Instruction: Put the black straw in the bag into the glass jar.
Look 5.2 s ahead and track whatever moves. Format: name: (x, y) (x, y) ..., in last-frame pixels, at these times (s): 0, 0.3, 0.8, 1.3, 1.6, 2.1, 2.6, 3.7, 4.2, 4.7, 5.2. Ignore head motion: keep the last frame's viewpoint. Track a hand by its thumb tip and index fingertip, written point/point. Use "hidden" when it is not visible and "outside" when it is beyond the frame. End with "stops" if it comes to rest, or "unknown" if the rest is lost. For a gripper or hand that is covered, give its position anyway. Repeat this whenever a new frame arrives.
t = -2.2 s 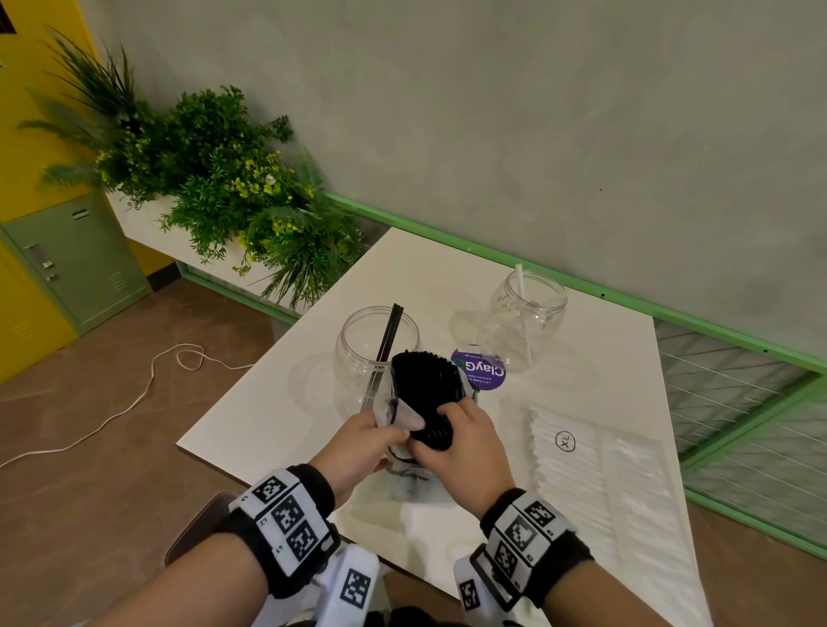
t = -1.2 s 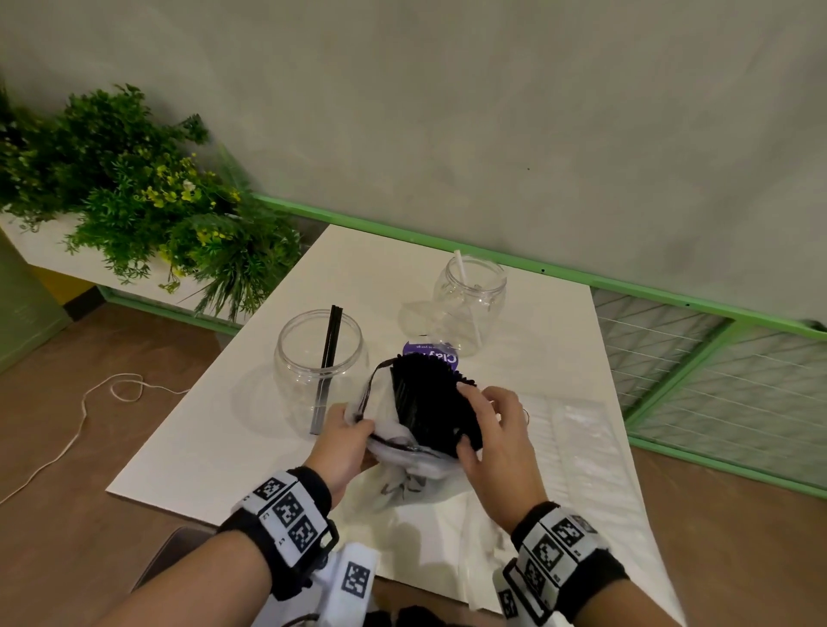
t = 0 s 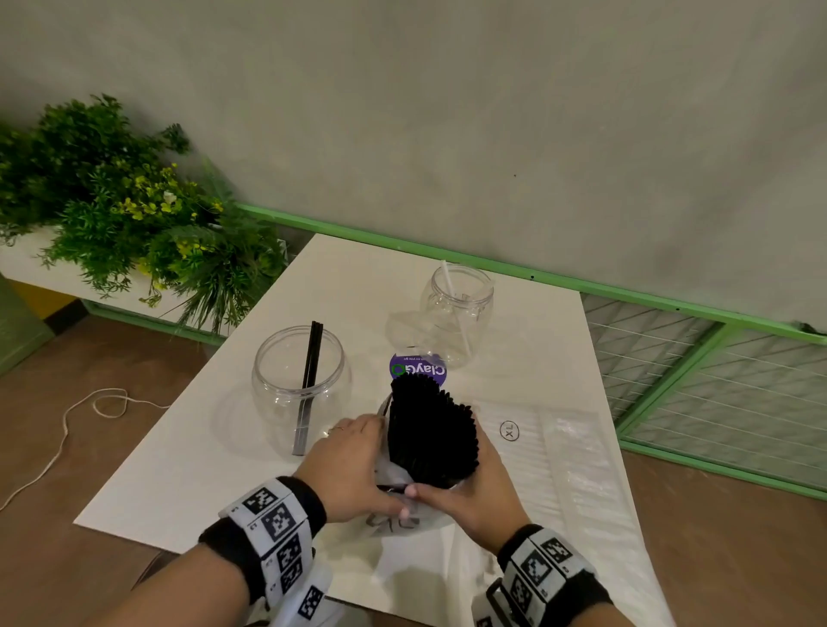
plastic bag of black straws: (421, 452) (420, 450) (401, 461) (274, 489) (165, 449) (156, 424) (160, 429) (144, 432) (150, 434) (162, 434) (171, 435)
bunch of black straws: hidden hidden hidden hidden hidden hidden hidden (211, 386) (174, 348) (182, 316) (242, 270)
left hand: (416, 512)/(396, 426) (400, 477)/(394, 441) (365, 468)/(350, 473) (205, 505)/(204, 516) (103, 474)/(101, 481) (107, 436)/(82, 451) (126, 456)/(135, 418) (132, 453)/(117, 427) (127, 462)/(126, 431) (134, 459)/(135, 423) (137, 457)/(147, 419)
right hand: (405, 485)/(438, 418) (415, 494)/(442, 425) (413, 501)/(415, 434) (274, 511)/(284, 450) (160, 481)/(181, 422) (165, 442)/(201, 398) (172, 448)/(203, 410) (166, 375)/(196, 384) (192, 310)/(187, 248) (205, 259)/(198, 212) (281, 216)/(287, 168)

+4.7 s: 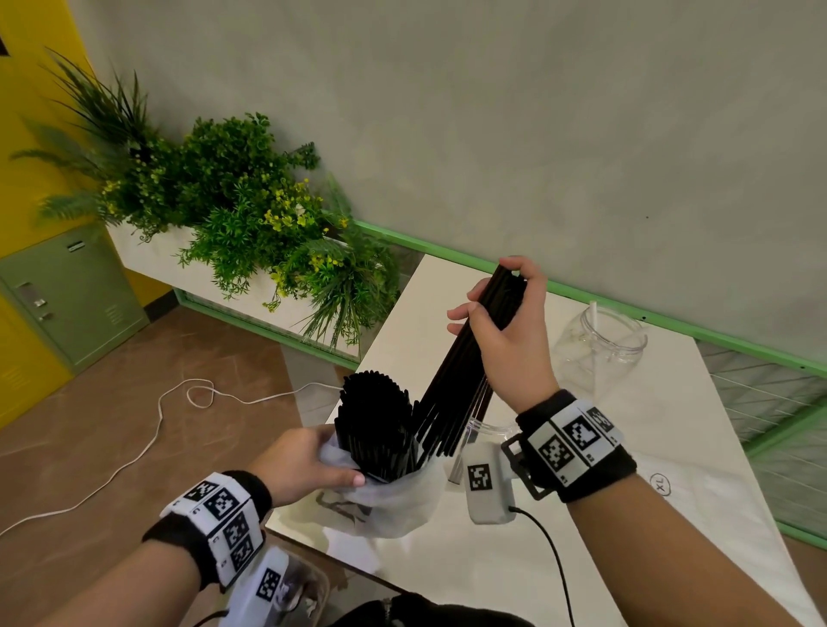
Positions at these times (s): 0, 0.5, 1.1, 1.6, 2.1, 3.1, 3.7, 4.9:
bunch of black straws: (469, 361) (533, 322) (490, 407) (491, 397) (473, 411) (472, 400) (480, 391) (480, 391)
left hand: (367, 481)/(356, 444) (365, 479)/(356, 440) (365, 472)/(356, 439) (369, 462)/(355, 432) (366, 459)/(354, 430) (356, 470)/(349, 439) (356, 469)/(348, 441) (379, 464)/(367, 422)
right hand: (479, 305)/(496, 264) (558, 271)/(592, 232) (498, 363)/(511, 339) (504, 347)/(510, 337) (477, 353)/(466, 347) (504, 338)/(493, 334) (493, 342)/(486, 325) (394, 462)/(417, 428)

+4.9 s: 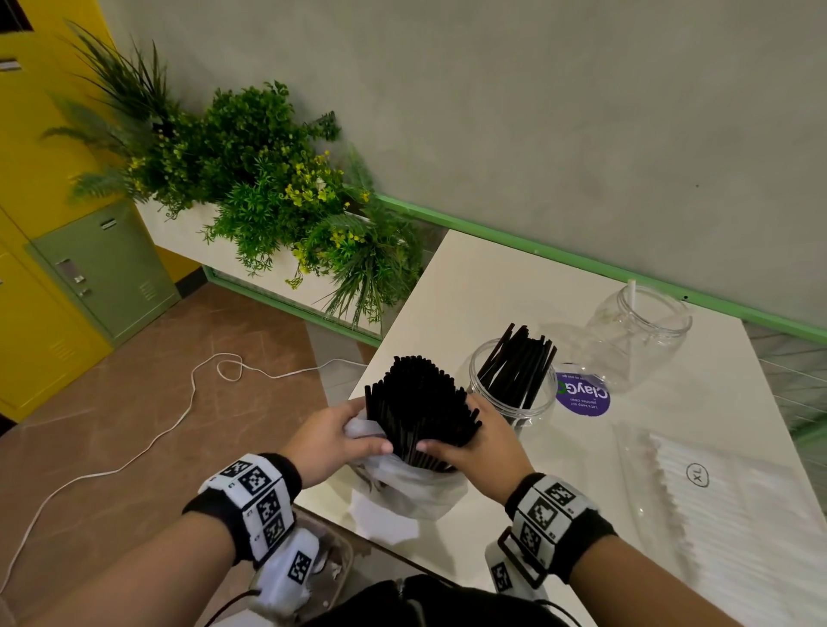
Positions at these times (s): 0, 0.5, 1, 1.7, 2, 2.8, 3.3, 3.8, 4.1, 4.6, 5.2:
bunch of black straws: hidden (451, 424) (462, 415) (474, 381) (479, 382) (547, 337) (530, 362) (500, 374) stops
left hand: (400, 447)/(388, 403) (397, 445)/(378, 416) (394, 441)/(380, 413) (396, 443)/(374, 421) (397, 445)/(377, 420) (393, 444)/(381, 420) (408, 453)/(390, 421) (401, 449)/(384, 418) (395, 443)/(376, 420) (386, 434)/(376, 419) (388, 435)/(371, 418)
right hand: (416, 446)/(440, 412) (413, 445)/(443, 429) (432, 421)/(433, 414) (474, 343)/(488, 299) (485, 337)/(502, 307) (574, 272)/(602, 245) (542, 317)/(561, 300) (495, 335)/(502, 331) (514, 328)/(514, 323) (508, 320)/(506, 311) (526, 344)/(518, 318)

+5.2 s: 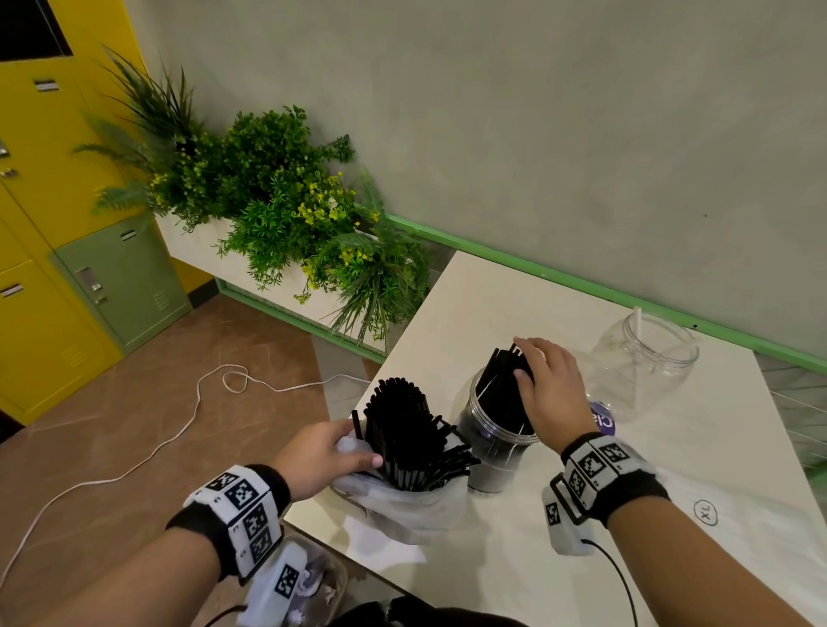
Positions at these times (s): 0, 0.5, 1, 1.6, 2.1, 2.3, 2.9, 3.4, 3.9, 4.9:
plastic bag of black straws: (407, 462) (407, 463) (405, 462) (406, 463) (406, 465) (405, 462) (397, 455) (397, 459) (393, 457) (385, 461)
left hand: (384, 458)/(369, 439) (385, 461)/(371, 441) (381, 458)/(372, 439) (379, 457)/(373, 437) (381, 460)/(375, 439) (382, 457)/(377, 434) (370, 432)/(345, 432) (402, 490)/(387, 425) (399, 472)/(381, 421) (397, 483)/(373, 439)
right hand: (528, 370)/(520, 343) (491, 361)/(500, 343) (507, 360)/(509, 351) (518, 350)/(509, 337) (520, 356)/(518, 352) (503, 353)/(507, 329) (410, 487)/(452, 393) (386, 487)/(404, 417) (392, 484)/(410, 430) (393, 488)/(411, 477)

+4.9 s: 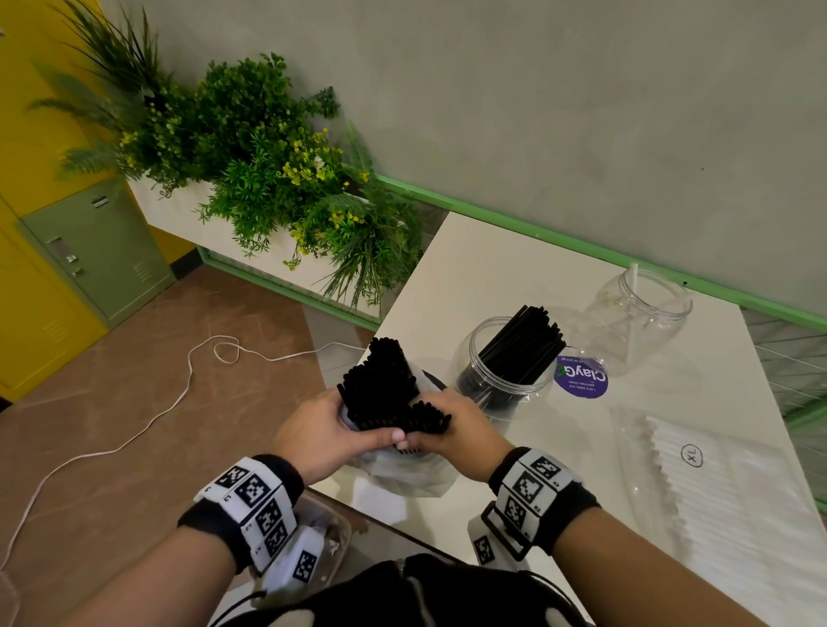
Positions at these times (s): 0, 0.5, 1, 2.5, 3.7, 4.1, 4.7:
plastic bag of black straws: (390, 416) (393, 417) (399, 425) (409, 418) stops
bunch of black straws: (428, 419) (445, 414) (472, 379) (527, 326) (499, 359) (498, 356) hidden
right hand: (399, 442)/(417, 431) (409, 422)/(429, 425) (469, 351)/(490, 303) (543, 295)/(565, 275) (514, 342)/(505, 319) (533, 322)/(516, 302) (553, 313)/(559, 297)

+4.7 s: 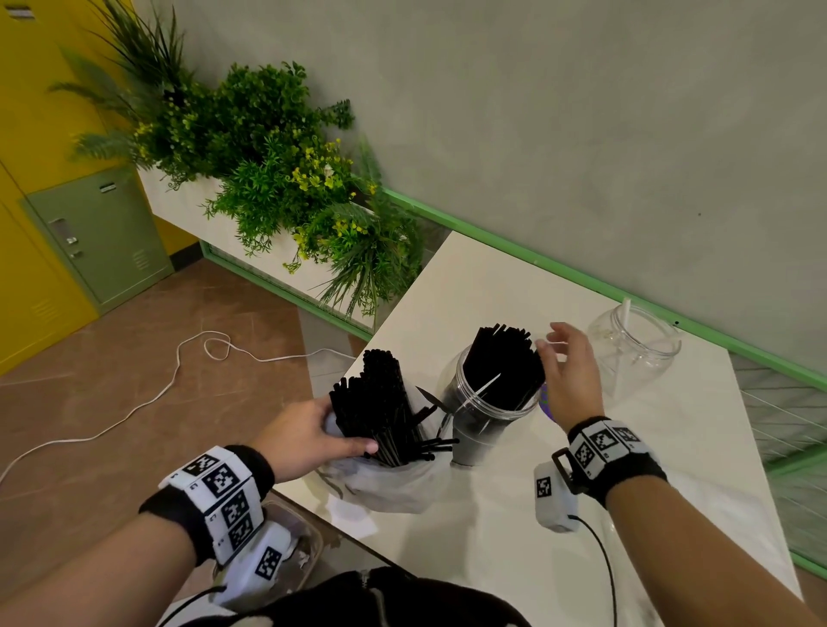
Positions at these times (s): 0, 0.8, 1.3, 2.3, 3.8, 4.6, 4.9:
left hand: (379, 443)/(370, 411) (375, 445)/(368, 407) (372, 442)/(361, 407) (373, 435)/(363, 407) (373, 435)/(361, 406) (392, 426)/(376, 396) (383, 426)/(373, 404)
right hand: (543, 341)/(550, 325) (467, 338)/(478, 326) (487, 334)/(495, 328) (500, 330)/(507, 309) (482, 317)/(498, 296) (372, 453)/(422, 367) (398, 424)/(446, 365)

